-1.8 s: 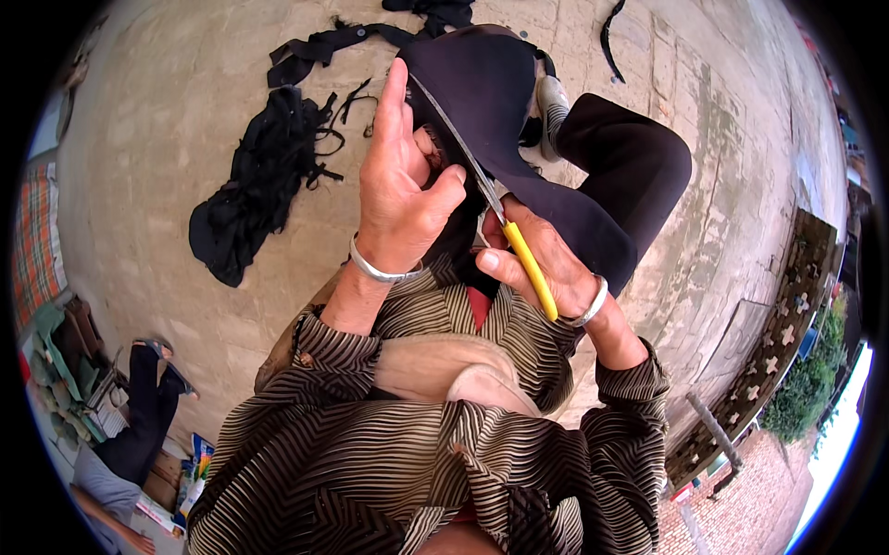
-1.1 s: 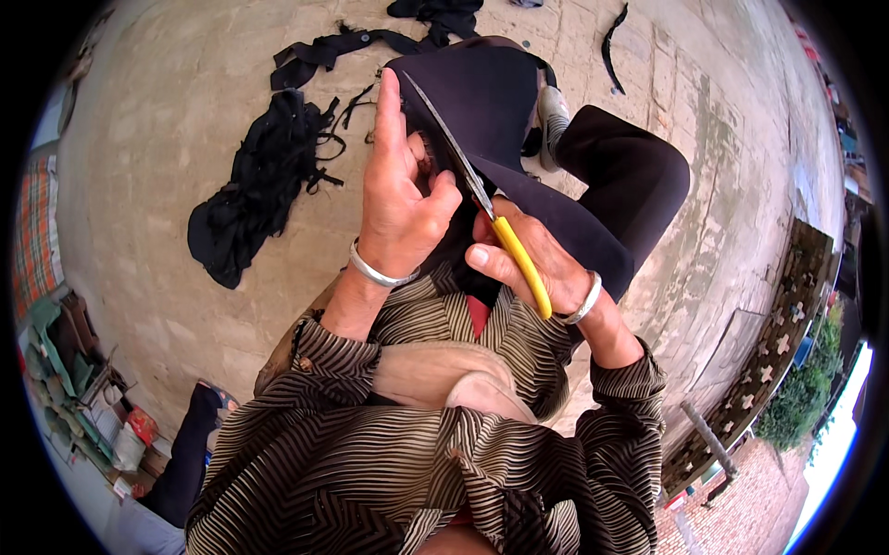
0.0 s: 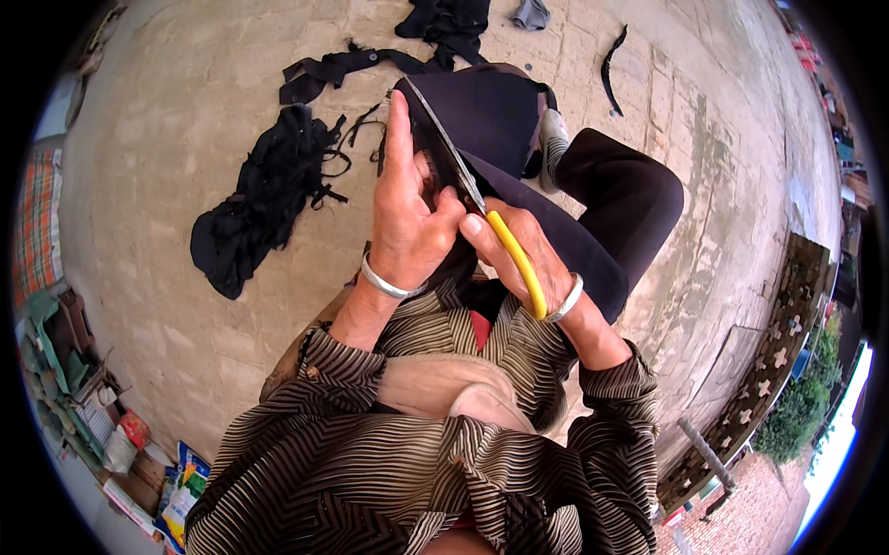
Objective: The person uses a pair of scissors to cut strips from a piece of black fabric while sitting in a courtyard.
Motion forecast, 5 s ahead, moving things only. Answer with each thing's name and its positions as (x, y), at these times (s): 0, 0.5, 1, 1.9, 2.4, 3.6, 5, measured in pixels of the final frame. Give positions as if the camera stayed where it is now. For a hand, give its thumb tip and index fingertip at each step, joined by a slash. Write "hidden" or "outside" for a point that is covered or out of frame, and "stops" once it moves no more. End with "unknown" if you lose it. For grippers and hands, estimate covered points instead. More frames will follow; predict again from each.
scissors with yellow and red handles: (482, 205) (474, 194) (475, 191) (470, 185) (463, 175) (454, 154) (711, 302)
wide black fabric panel: (497, 172) (496, 168) (494, 164) (493, 161) (491, 154) (475, 136) (532, 220)
left hand: (449, 191)/(402, 96) (443, 189)/(393, 97) (439, 184)/(390, 99) (449, 187)/(388, 106) (471, 185)/(390, 105) (426, 192)/(389, 106) (291, 114)/(242, 48)
right hand: (451, 229)/(485, 241) (444, 232)/(481, 235) (448, 207)/(488, 235) (442, 201)/(482, 232) (433, 214)/(479, 216) (431, 165)/(449, 208) (686, 313)/(680, 313)

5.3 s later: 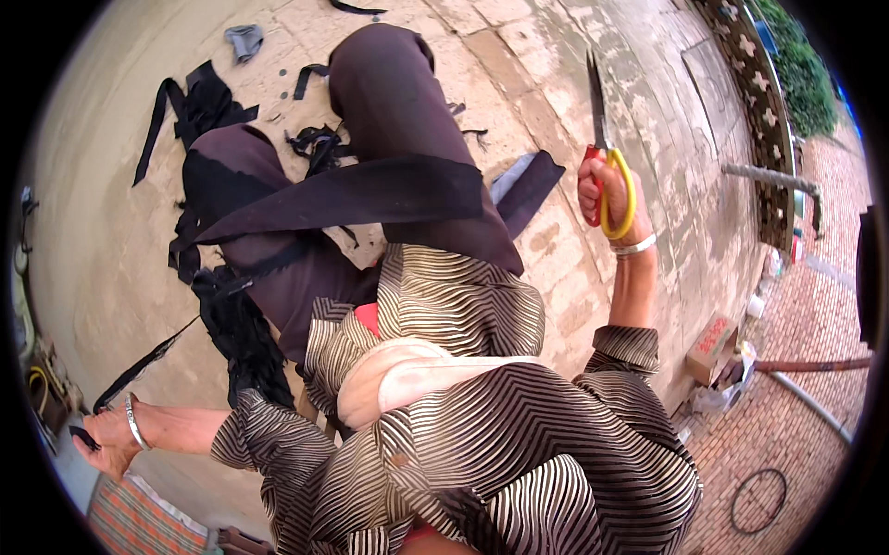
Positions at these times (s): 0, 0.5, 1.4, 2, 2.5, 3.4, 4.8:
scissors with yellow and red handles: (606, 155) (533, 276) hidden hidden hidden hidden hidden
wide black fabric panel: (340, 194) (340, 194) (345, 192) (264, 85) outside (315, 136) (309, 141)
thin black fabric strip: (160, 350) (189, 321) (277, 250) stops
left hand: (84, 411)/(77, 423) (142, 269)/(133, 271) (205, 192)/(191, 186) (178, 169)/(170, 172) (134, 160)/(129, 162) (200, 193)/(186, 179) (220, 223)/(187, 189)
right hand: (589, 161)/(585, 175) (524, 272)/(523, 282) (464, 187)/(485, 172) (456, 31)/(451, 14) outside (506, 77)/(511, 72) (441, 149)/(433, 112)

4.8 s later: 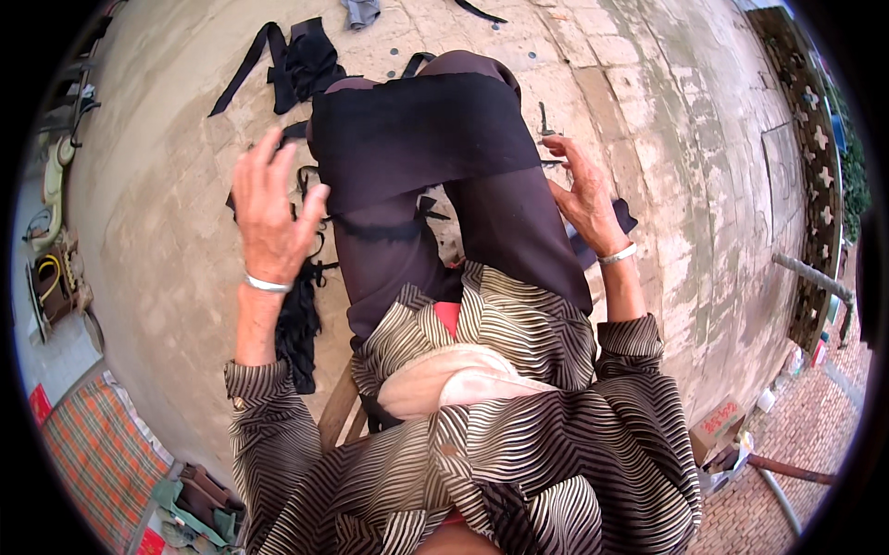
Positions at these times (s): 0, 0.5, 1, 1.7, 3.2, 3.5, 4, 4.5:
wide black fabric panel: (431, 136) (434, 126) (426, 137) (416, 141) (395, 164) (422, 134) stops
left hand: (316, 187)/(291, 143) (360, 183)/(365, 149) (262, 119)/(270, 109) (293, 140)/(300, 144) (342, 125)/(352, 135) (340, 120)/(344, 130) (353, 128)/(339, 110) (340, 129)/(331, 121)
right hand: (547, 179)/(549, 143) (557, 141)/(548, 131) (567, 88)/(567, 100) (564, 124)/(568, 128) (356, 123)/(389, 124) (514, 70)/(524, 86) (508, 99)/(515, 124) (496, 117)/(509, 116)

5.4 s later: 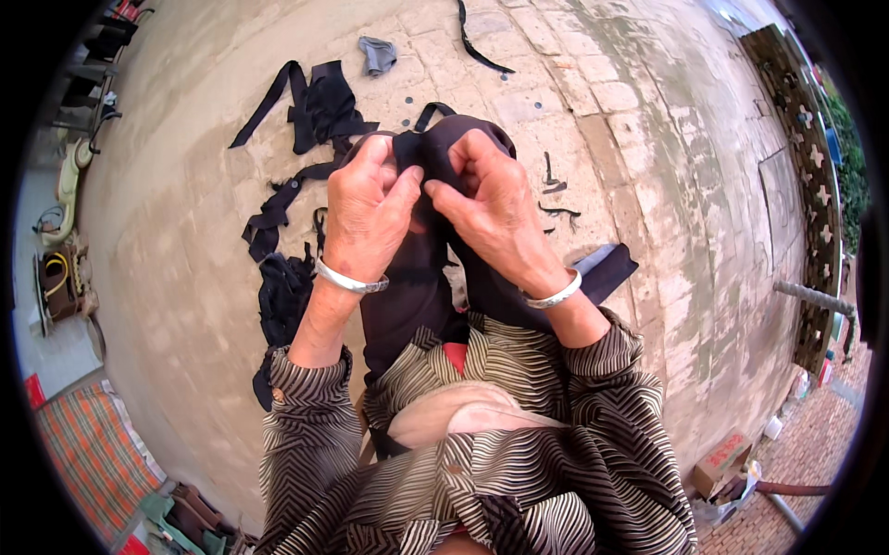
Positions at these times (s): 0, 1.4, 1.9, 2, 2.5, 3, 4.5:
wide black fabric panel: (421, 173) (641, 292) (611, 286) (606, 282) stops
left hand: (416, 168)/(406, 157) (600, 258)/(599, 233) (487, 161)/(493, 147) (458, 158)/(462, 144) (446, 173)/(452, 159) (446, 128)/(452, 124) (445, 128)/(442, 127)
right hand: (437, 189)/(460, 172) (652, 297)/(658, 297) (611, 306)/(616, 306) (607, 297)/(612, 296) (610, 298)/(606, 298) (583, 221)/(588, 209) (545, 143)/(576, 140)

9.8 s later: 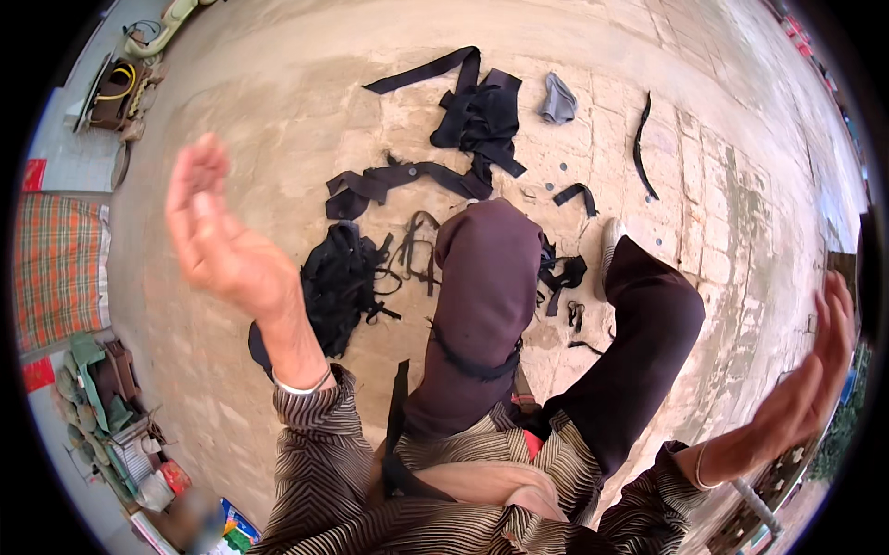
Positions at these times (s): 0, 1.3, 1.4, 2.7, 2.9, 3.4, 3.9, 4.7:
dark waistband strip with button: (393, 175) (393, 175) (448, 129) (449, 144) (456, 111) (815, 245) hidden (720, 307)
left hand: (200, 202)/(191, 157) (432, 174)/(423, 160) (423, 179)/(413, 170) (400, 184)/(395, 186) (384, 146)/(380, 146) (559, 129)/(554, 107) (635, 249)/(637, 213) (594, 258)/(604, 253)
right hand: (796, 315)/(804, 270) (718, 271)/(713, 280) (718, 268)/(714, 278) (712, 281)/(706, 282) (708, 284)/(705, 282) (662, 266)/(692, 236) (629, 258)/(642, 216) (629, 260)/(620, 257)

